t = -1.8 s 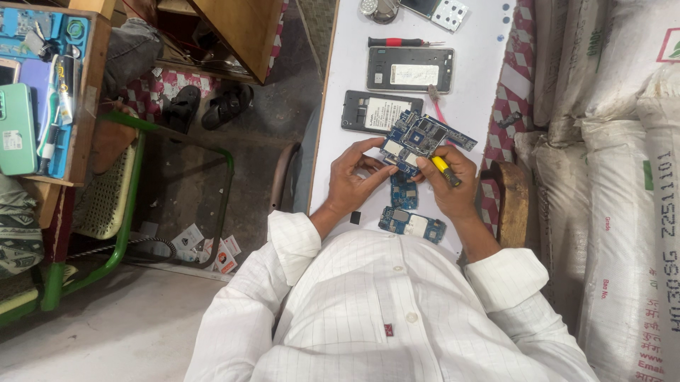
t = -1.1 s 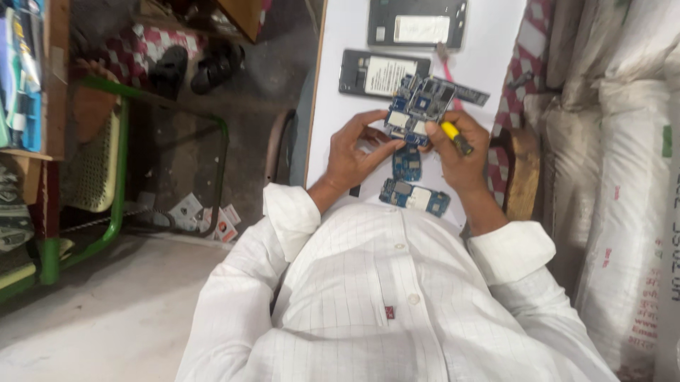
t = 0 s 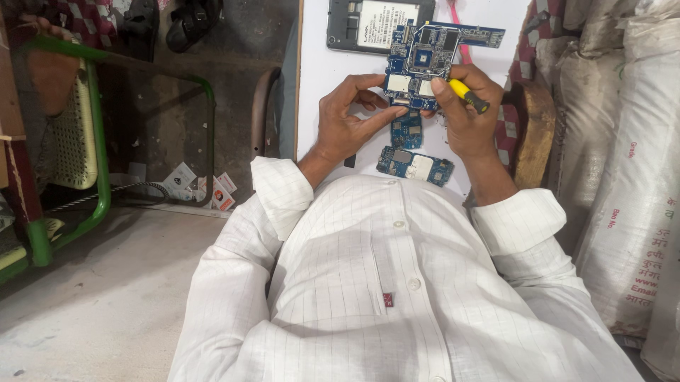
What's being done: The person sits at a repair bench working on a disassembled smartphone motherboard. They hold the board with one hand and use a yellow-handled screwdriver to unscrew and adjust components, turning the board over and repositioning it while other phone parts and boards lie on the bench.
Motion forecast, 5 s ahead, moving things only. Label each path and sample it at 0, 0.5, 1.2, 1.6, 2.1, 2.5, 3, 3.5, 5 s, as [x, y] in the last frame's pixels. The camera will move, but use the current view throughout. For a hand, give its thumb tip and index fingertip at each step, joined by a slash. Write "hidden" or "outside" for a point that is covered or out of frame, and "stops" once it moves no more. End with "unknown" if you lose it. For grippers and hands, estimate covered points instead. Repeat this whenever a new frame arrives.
yellow-handled screwdriver: [459, 88] [453, 95] [448, 99] [449, 99] [446, 97] [448, 92] [454, 86] stops
left hand: [400, 113]/[384, 80] [394, 105]/[379, 76] [390, 101]/[374, 78] [390, 101]/[374, 79] [391, 99]/[374, 76] [393, 95]/[377, 71] [401, 102]/[388, 54] [399, 101]/[389, 60] [400, 101]/[389, 62]
right hand: [436, 83]/[433, 77] [429, 90]/[430, 87] [424, 92]/[425, 91] [425, 94]/[426, 90] [423, 91]/[426, 91] [425, 86]/[422, 83] [431, 78]/[429, 79] stops

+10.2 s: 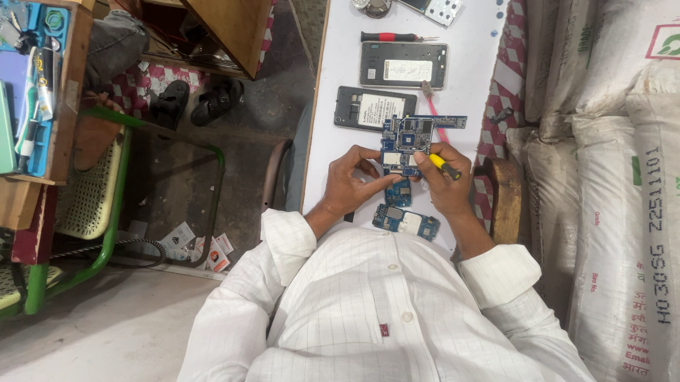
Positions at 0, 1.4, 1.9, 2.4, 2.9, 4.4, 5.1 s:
blue L-shaped motherboard: [407, 143] [413, 145] [413, 146] [407, 152] [399, 160] [395, 164] [383, 154]
yellow-handled screwdriver: [438, 160] [438, 165] [439, 164] [439, 168] [433, 173] [414, 171] [436, 177]
left hand: [396, 180]/[379, 158] [396, 179]/[384, 150] [394, 180]/[384, 153] [397, 191]/[366, 130] [399, 200]/[371, 134] [397, 202]/[369, 141] [386, 184]/[352, 138]
right hand: [418, 154]/[416, 153] [418, 158]/[418, 157] [419, 158]/[418, 156] [419, 162]/[418, 164] [414, 168]/[412, 170] [421, 176]/[415, 167] [426, 176]/[427, 173]

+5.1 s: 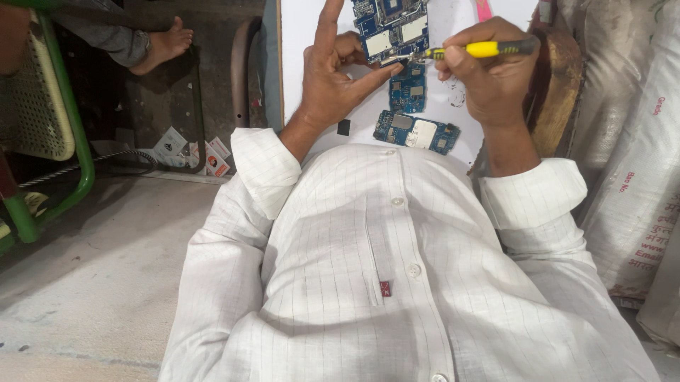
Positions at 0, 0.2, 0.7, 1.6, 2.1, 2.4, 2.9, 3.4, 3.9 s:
blue L-shaped motherboard: [391, 17] [390, 17] [372, 3] [364, 4] [364, 7] [366, 10] [366, 11] [363, 8] [369, 17]
yellow-handled screwdriver: [467, 51] [455, 52] [499, 26] [502, 24] [510, 52] [509, 54] [500, 34] [492, 33] [471, 36]
left hand: [394, 65]/outside [393, 67]/outside [378, 57]/outside [373, 51]/outside [371, 51]/outside [371, 55]/outside [372, 54]/outside [367, 49]/outside [364, 37]/outside
right hand: [453, 51]/[454, 46] [439, 53]/[441, 48] [507, 35]/[490, 27] [531, 22]/[486, 25] [476, 54]/[501, 43] [481, 42]/[506, 42] [513, 31]/[504, 29] [487, 37]/[489, 16] [462, 49]/[463, 30]

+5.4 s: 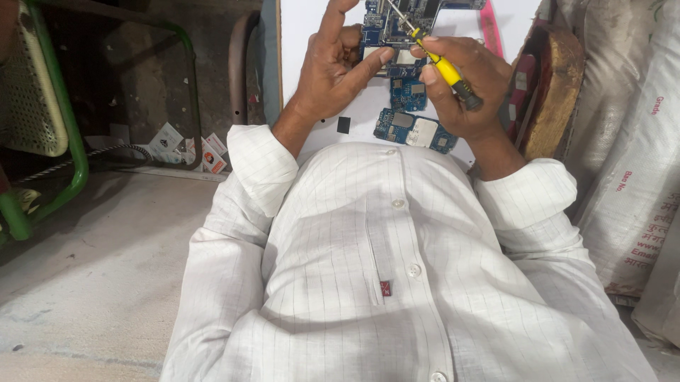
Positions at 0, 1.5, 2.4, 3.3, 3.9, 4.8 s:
blue L-shaped motherboard: [402, 30] [391, 23] [377, 14] [381, 17] [398, 35] [396, 35]
yellow-handled screwdriver: [433, 57] [442, 58] [461, 44] [468, 44] [449, 54] [451, 51]
left hand: [388, 54]/outside [359, 34]/outside [348, 19]/outside [352, 20]/outside [373, 40]/outside [371, 39]/[372, 1]
right hand: [425, 66]/[427, 43] [437, 52]/[428, 53] [453, 54]/[447, 39] [460, 50]/[457, 23] [438, 58]/[438, 31] [442, 55]/[437, 31]

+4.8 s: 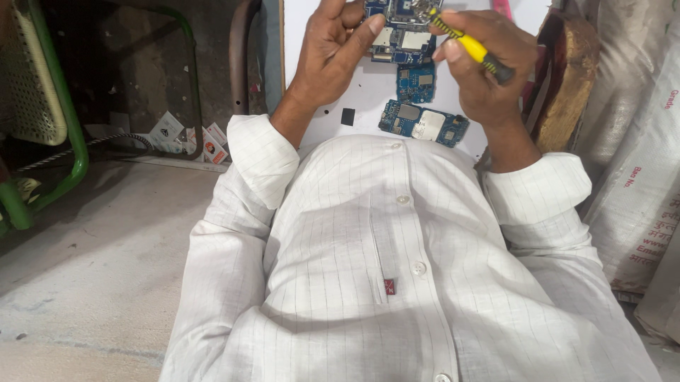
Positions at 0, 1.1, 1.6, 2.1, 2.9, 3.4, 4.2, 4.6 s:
yellow-handled screwdriver: [460, 38] [462, 52] [488, 42] [443, 53] [474, 44] [453, 38] [447, 45] [476, 27]
left hand: [376, 25]/outside [363, 19]/outside [357, 14]/outside [369, 21]/outside [361, 17]/[369, 2] [374, 27]/[381, 13] [368, 21]/[375, 2] [356, 13]/[372, 8]
right hand: [451, 43]/[446, 17] [449, 45]/[445, 50] [483, 37]/[472, 32] [433, 46]/[426, 44] [461, 41]/[452, 27] [439, 44]/[441, 12] [440, 49]/[434, 23] [450, 31]/[450, 15]

